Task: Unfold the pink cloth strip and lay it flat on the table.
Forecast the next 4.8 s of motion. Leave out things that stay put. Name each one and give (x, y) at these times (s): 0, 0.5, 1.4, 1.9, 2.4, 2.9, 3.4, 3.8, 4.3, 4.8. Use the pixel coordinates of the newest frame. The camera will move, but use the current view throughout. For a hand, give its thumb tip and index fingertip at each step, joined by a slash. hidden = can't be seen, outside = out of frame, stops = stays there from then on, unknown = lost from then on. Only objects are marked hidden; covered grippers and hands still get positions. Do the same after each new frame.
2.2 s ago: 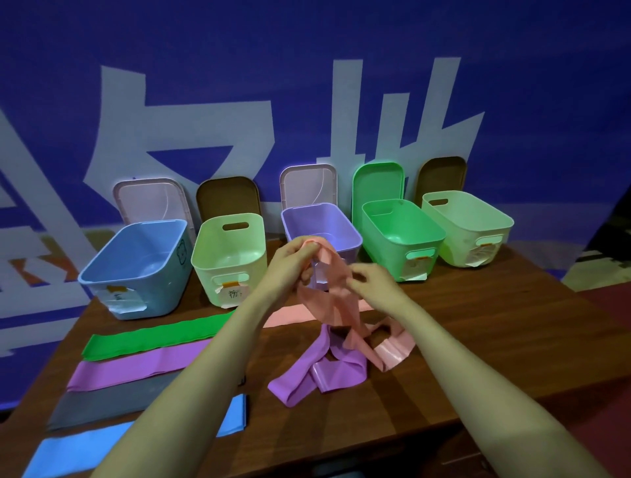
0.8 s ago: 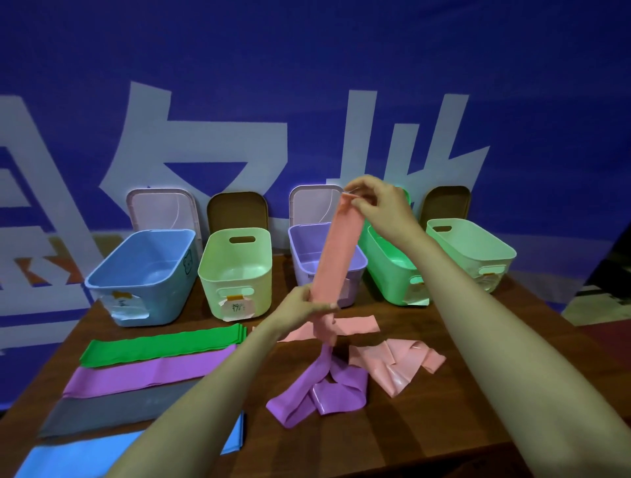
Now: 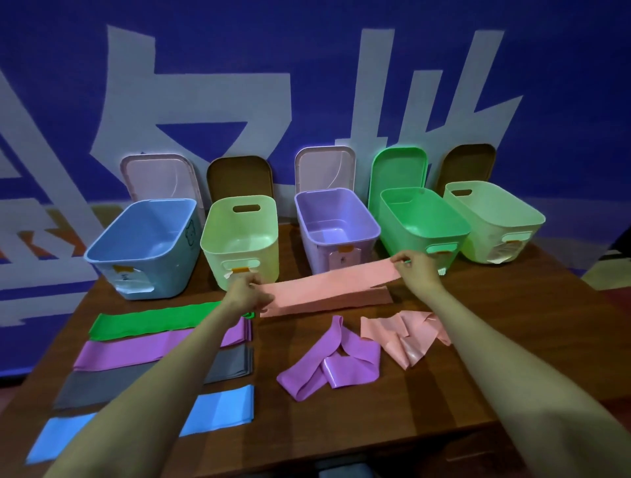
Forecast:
pink cloth strip: (330, 284) (334, 270) (330, 269) (317, 332) stops
pink cloth strip: (405, 334) (405, 334) (405, 334) (405, 334) (412, 340) (351, 318) (345, 310) (353, 300) (334, 278) (339, 252)
left hand: (270, 302)/(263, 291) (269, 303)/(262, 290) (267, 303)/(264, 290) (337, 313)/(334, 302) (393, 347)/(389, 344) (354, 267)/(343, 268) (280, 267)/(285, 251) (285, 292)/(301, 278) (310, 302)/(305, 299) (298, 267)/(289, 267)
right hand: (399, 264)/(391, 263) (390, 293)/(382, 290) (393, 287)/(387, 283) (401, 308)/(404, 296) (439, 335)/(436, 331) (379, 268)/(368, 277) (353, 246)/(354, 243) (349, 232)/(338, 224) (364, 225)/(349, 215) (373, 233)/(359, 207)

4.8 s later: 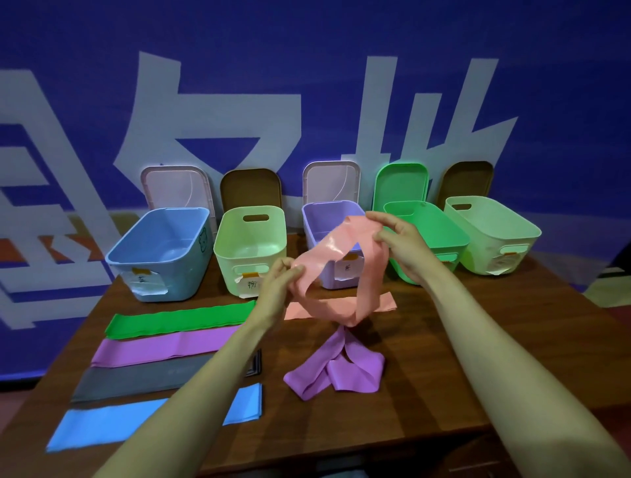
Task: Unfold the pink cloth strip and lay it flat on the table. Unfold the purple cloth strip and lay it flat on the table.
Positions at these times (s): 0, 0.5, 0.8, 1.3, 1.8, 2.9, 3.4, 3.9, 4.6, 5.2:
pink cloth strip: (345, 256) (339, 274) (341, 284) (334, 271) (336, 243) (331, 306) (332, 307) (338, 306) stops
purple cloth strip: (335, 366) (335, 366) (335, 366) (335, 366) (335, 366) (335, 366) (335, 366) (335, 366) (333, 365) (331, 331)
left hand: (306, 270)/(298, 270) (268, 303)/(272, 291) (330, 293)/(319, 267) (347, 234)/(350, 231) (324, 288)/(324, 279) (278, 309)/(273, 294) (274, 311)/(275, 303) (312, 318)/(310, 301) (312, 348)/(308, 342) (298, 322)/(286, 326)
right hand: (377, 240)/(364, 216) (366, 238)/(362, 229) (348, 242)/(346, 241) (336, 206)/(335, 210) (371, 166)/(372, 171) (385, 294)/(388, 298) (389, 295)/(388, 292) (358, 311)/(358, 298) (371, 355)/(371, 346) (373, 294)/(367, 292)

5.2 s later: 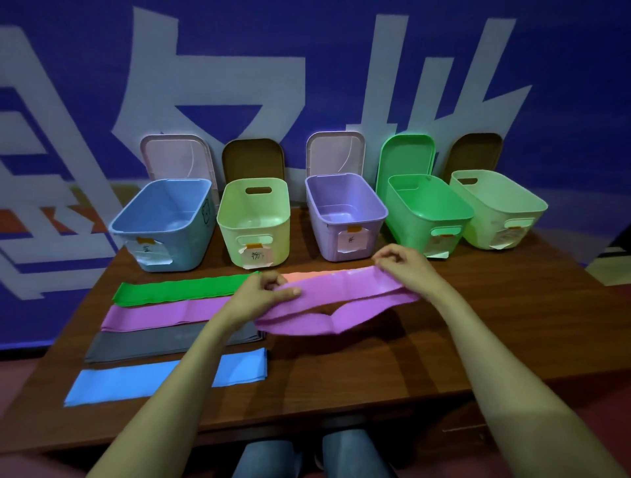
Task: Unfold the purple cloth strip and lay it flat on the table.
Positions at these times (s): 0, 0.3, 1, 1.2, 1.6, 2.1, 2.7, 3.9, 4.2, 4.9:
purple cloth strip: (335, 298) (336, 303) (306, 307) (319, 305) (311, 306) (314, 220) (298, 209) (190, 308) stops
left hand: (303, 288)/(291, 292) (319, 269)/(328, 258) (311, 278)/(309, 278) (322, 262)/(321, 263) (322, 257)/(316, 253) (329, 218)/(325, 207) (252, 239)/(247, 233) (119, 311)/(120, 308) (116, 313)/(118, 311) (113, 320)/(113, 313)
right hand: (377, 263)/(371, 261) (353, 275)/(346, 276) (346, 272)/(336, 255) (331, 264)/(324, 253) (325, 251)/(323, 240) (315, 143)/(306, 140) (382, 176)/(363, 178) (252, 296)/(247, 296) (247, 297)/(244, 296) (252, 297)/(252, 296)

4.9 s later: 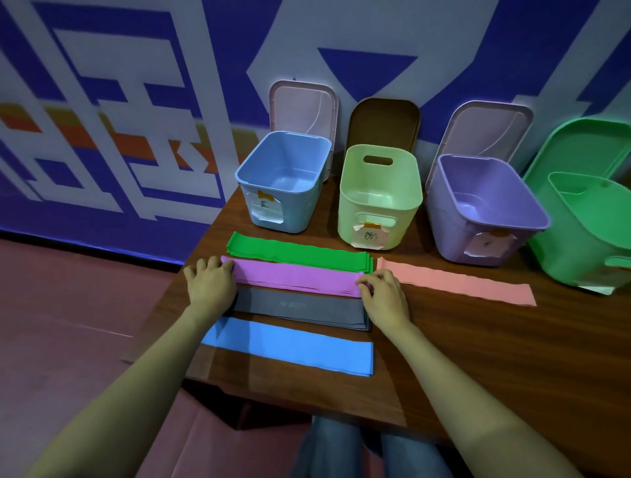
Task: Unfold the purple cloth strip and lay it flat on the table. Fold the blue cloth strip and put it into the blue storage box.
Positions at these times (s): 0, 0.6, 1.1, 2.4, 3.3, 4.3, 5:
blue cloth strip: (284, 344) (284, 344) (274, 342) (306, 347) (336, 354) (397, 361) (351, 118)
left hand: (227, 269)/(226, 260) (235, 322)/(239, 307) (205, 334)/(178, 331) (343, 359)/(342, 347) (319, 342)/(322, 333) (401, 326)/(393, 319) (360, 155)/(355, 147)
right hand: (362, 282)/(359, 279) (331, 330)/(330, 322) (346, 360)/(340, 354) (366, 366)/(358, 358) (373, 361)/(371, 363) (411, 327)/(408, 316) (357, 83)/(357, 82)

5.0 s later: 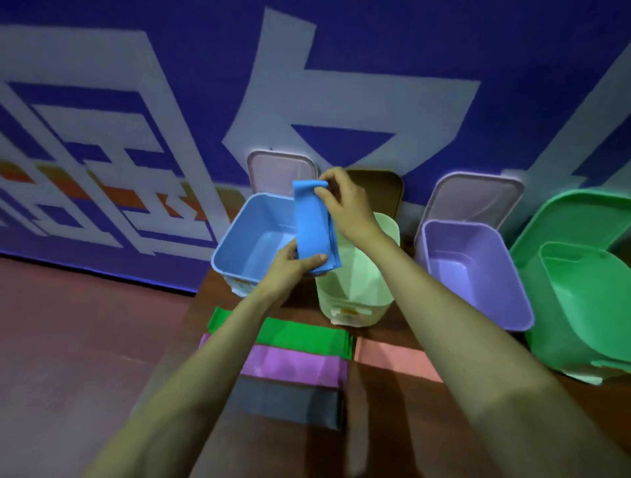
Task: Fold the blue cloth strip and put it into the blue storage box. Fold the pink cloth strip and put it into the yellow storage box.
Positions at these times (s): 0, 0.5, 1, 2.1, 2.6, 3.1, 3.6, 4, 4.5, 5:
pink cloth strip: (404, 360) (404, 360) (404, 360) (404, 360) (404, 360) (404, 360) (424, 383) (394, 409) (438, 409) (453, 404)
blue cloth strip: (314, 226) (267, 235) (269, 253) stops
left hand: (327, 259)/(323, 244) (269, 255)/(250, 249) (259, 262)/(258, 263) (333, 267)/(337, 255) (369, 342)/(369, 327) (364, 339)/(362, 325) (379, 385)/(370, 371) (339, 400)/(327, 377) (428, 402)/(411, 371) (455, 423)/(441, 386)
right hand: (320, 190)/(321, 186) (275, 213)/(277, 212) (283, 234)/(288, 231) (371, 259)/(366, 246) (457, 366)/(457, 357) (465, 380)/(467, 367) (462, 381)/(461, 367) (426, 407)/(429, 390) (461, 397)/(453, 390) (483, 383)/(475, 382)

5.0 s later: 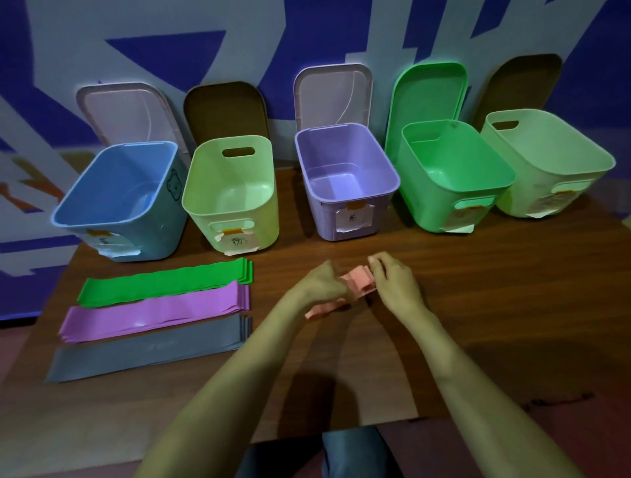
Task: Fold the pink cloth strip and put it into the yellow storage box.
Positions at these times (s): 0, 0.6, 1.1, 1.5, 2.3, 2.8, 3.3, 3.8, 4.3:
pink cloth strip: (352, 286) (337, 292) (329, 293) (284, 347) (233, 163) (238, 183) (242, 206) (240, 203) (207, 179)
left hand: (355, 300)/(342, 277) (303, 297)/(288, 295) (321, 288)/(315, 284) (281, 307)/(270, 271) (226, 176)/(226, 171) (230, 186)/(223, 181) (246, 224)/(243, 218) (244, 210)/(245, 217) (177, 174)/(182, 168)
right hand: (374, 258)/(371, 263) (371, 279)/(372, 270) (344, 283)/(332, 258) (289, 306)/(288, 294) (234, 128)/(234, 130) (246, 155)/(246, 160) (254, 185)/(255, 183) (253, 193)/(247, 189) (225, 164)/(221, 156)

